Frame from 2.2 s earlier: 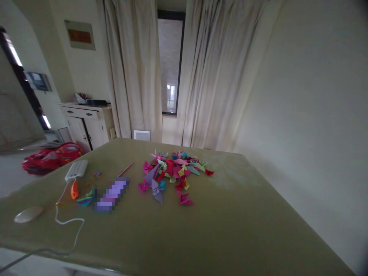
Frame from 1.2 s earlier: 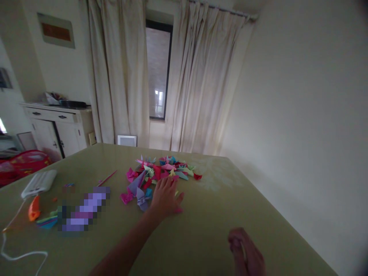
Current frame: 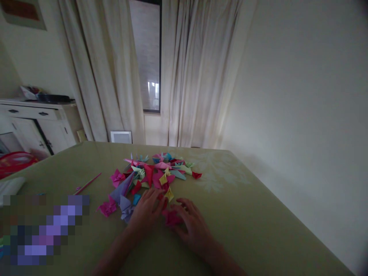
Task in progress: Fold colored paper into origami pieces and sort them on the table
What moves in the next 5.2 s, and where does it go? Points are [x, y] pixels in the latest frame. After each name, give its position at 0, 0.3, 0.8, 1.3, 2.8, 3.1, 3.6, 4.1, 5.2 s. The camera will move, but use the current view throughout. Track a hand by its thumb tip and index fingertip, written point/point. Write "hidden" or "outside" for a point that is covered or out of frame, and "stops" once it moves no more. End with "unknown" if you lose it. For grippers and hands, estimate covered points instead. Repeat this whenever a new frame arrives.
magenta origami crane: [173, 219] [181, 214] [196, 201] [203, 189] stops
small red origami crane: [165, 212] [167, 207] [169, 203] [176, 213] [177, 213] [176, 214] [174, 215] [185, 206] [190, 206]
small yellow origami crane: [169, 195] [169, 195] [169, 195] [169, 195] [169, 195] [169, 195] [169, 195] [168, 196] [176, 211]
left hand: [163, 197]/[165, 193] [164, 202]/[168, 197] [166, 203]/[169, 203] [178, 208]/[179, 209] [182, 219]/[178, 215] [181, 219]/[179, 217] [182, 219]/[181, 218] [170, 202]/[170, 195] [181, 216]/[178, 203]
right hand: [172, 226]/[170, 208] [178, 217]/[177, 213] [194, 200]/[195, 193] [180, 210]/[179, 208] [180, 211]/[179, 210] [183, 214]/[180, 210] [183, 215]/[180, 210] [188, 203]/[187, 202] [188, 210]/[185, 205]

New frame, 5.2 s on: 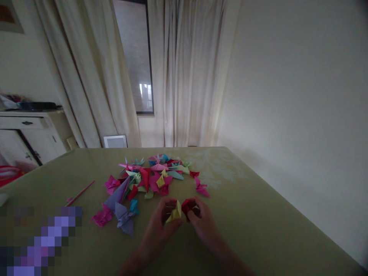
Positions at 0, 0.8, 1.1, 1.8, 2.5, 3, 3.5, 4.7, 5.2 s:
small red origami crane: [187, 207] [186, 205] [186, 206] [188, 206] [187, 207] [185, 209] [183, 209] hidden [174, 212]
small yellow origami crane: [175, 213] [179, 204] [178, 206] [180, 207] [180, 209] [179, 212] [179, 211] stops
left hand: [180, 218]/[177, 205] [177, 208]/[178, 205] [177, 208]/[179, 205] [180, 216]/[178, 211] [179, 217]/[181, 212] [175, 215]/[180, 214] [173, 217]/[182, 208] [177, 212]/[179, 203] [174, 207]/[177, 206]
right hand: [188, 211]/[185, 206] [183, 204]/[183, 207] [183, 204]/[185, 210] [185, 206]/[186, 209] [184, 207]/[185, 210] [181, 213]/[181, 211] [178, 212]/[179, 213] [183, 206]/[182, 206] [183, 208]/[181, 209]

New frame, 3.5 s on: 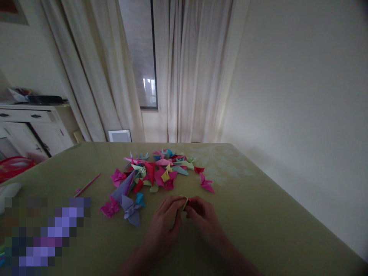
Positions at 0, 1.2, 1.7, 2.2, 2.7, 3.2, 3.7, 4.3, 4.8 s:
small red origami crane: [189, 203] hidden [180, 206] [179, 206] [180, 204] [183, 203] [179, 204] [183, 203] [187, 205]
small yellow origami crane: [185, 205] [185, 203] [185, 203] [185, 205] [185, 203] [190, 201] [185, 203] [197, 196] [231, 175]
left hand: [179, 211]/[188, 202] [183, 206]/[184, 197] [180, 201]/[182, 201] [177, 200]/[181, 201] [179, 202]/[183, 199] [182, 202]/[183, 199] [185, 207]/[184, 199] [180, 201]/[179, 201] [192, 210]/[188, 202]
right hand: [184, 206]/[184, 208] [189, 201]/[188, 200] [188, 203]/[187, 204] [188, 204]/[187, 210] [191, 203]/[188, 207] [192, 201]/[194, 205] [190, 204]/[189, 206] [201, 195]/[198, 197] [233, 176]/[232, 178]

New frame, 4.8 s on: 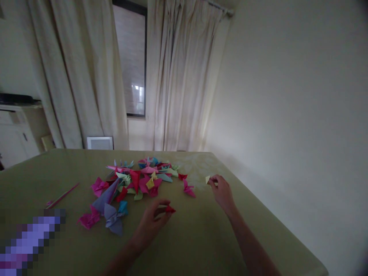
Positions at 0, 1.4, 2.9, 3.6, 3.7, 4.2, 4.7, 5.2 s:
magenta origami crane: [188, 189] [188, 189] [188, 189] [188, 189] [188, 189] [188, 189] [188, 189] [199, 214]
small red origami crane: [170, 209] [211, 192] [210, 200] [205, 197] [204, 195] [206, 193] stops
small yellow origami crane: [208, 180] hidden hidden [211, 191] [209, 190] [211, 188] stops
left hand: [173, 212]/[171, 207] [206, 196]/[209, 200] [204, 207]/[207, 205] [202, 209]/[204, 205] [201, 207]/[202, 201] [201, 202]/[204, 196] [201, 212]/[205, 203] [180, 216]/[182, 194]
right hand: [210, 181]/[209, 183] [211, 188]/[212, 191] [213, 194]/[212, 192] [211, 189]/[209, 190] [211, 189]/[207, 189] [207, 196]/[206, 195] [210, 187]/[208, 189] [198, 215]/[197, 202]

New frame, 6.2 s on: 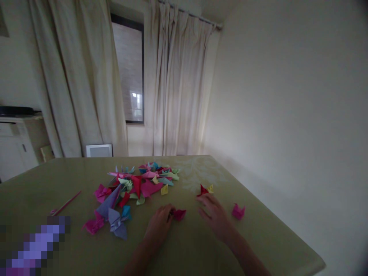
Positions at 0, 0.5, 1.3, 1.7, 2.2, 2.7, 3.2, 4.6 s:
small dark pink origami piece: [179, 214] [182, 201] [193, 188] [195, 185] stops
small yellow origami piece: [164, 189] [164, 189] [178, 193] [175, 195] [177, 193] [193, 187] [194, 188] [196, 189]
pink paper pinwheel: [150, 189] [150, 189] [150, 189] [150, 189] [156, 190] [163, 192] [162, 194] [178, 197]
left hand: [169, 216]/[175, 212] [162, 209]/[168, 202] [167, 205]/[173, 198] [163, 204]/[169, 196] [157, 199]/[159, 200] [160, 206]/[159, 194] [158, 202]/[161, 199] [175, 195]/[172, 194]
right hand: [201, 208]/[196, 200] [183, 203]/[179, 199] [191, 194]/[187, 195] [195, 195]/[192, 186] [175, 209]/[172, 200] [188, 202]/[187, 194] [189, 202]/[189, 192] [182, 195]/[185, 200]

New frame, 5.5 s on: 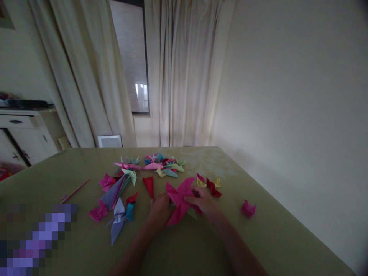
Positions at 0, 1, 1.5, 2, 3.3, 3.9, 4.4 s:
pink paper pinwheel: [181, 199] [182, 196] [181, 198] [173, 201] [174, 196] stops
light green paper pinwheel: [183, 207] [182, 199] [185, 205] [178, 208] hidden hidden hidden
long red folded paper: [149, 186] [149, 186] [148, 183] [148, 185] [180, 199] [183, 195] [181, 192]
left hand: [176, 204]/[176, 202] [180, 192]/[180, 194] [161, 183]/[163, 184] [142, 187]/[145, 184] [175, 193]/[172, 181] [175, 189]/[173, 180] [180, 192]/[172, 180]
right hand: [183, 197]/[185, 196] [183, 194]/[187, 196] [184, 195]/[188, 183] [184, 191]/[187, 183] [179, 198]/[181, 182] [184, 195]/[182, 195] [181, 195]/[177, 192]

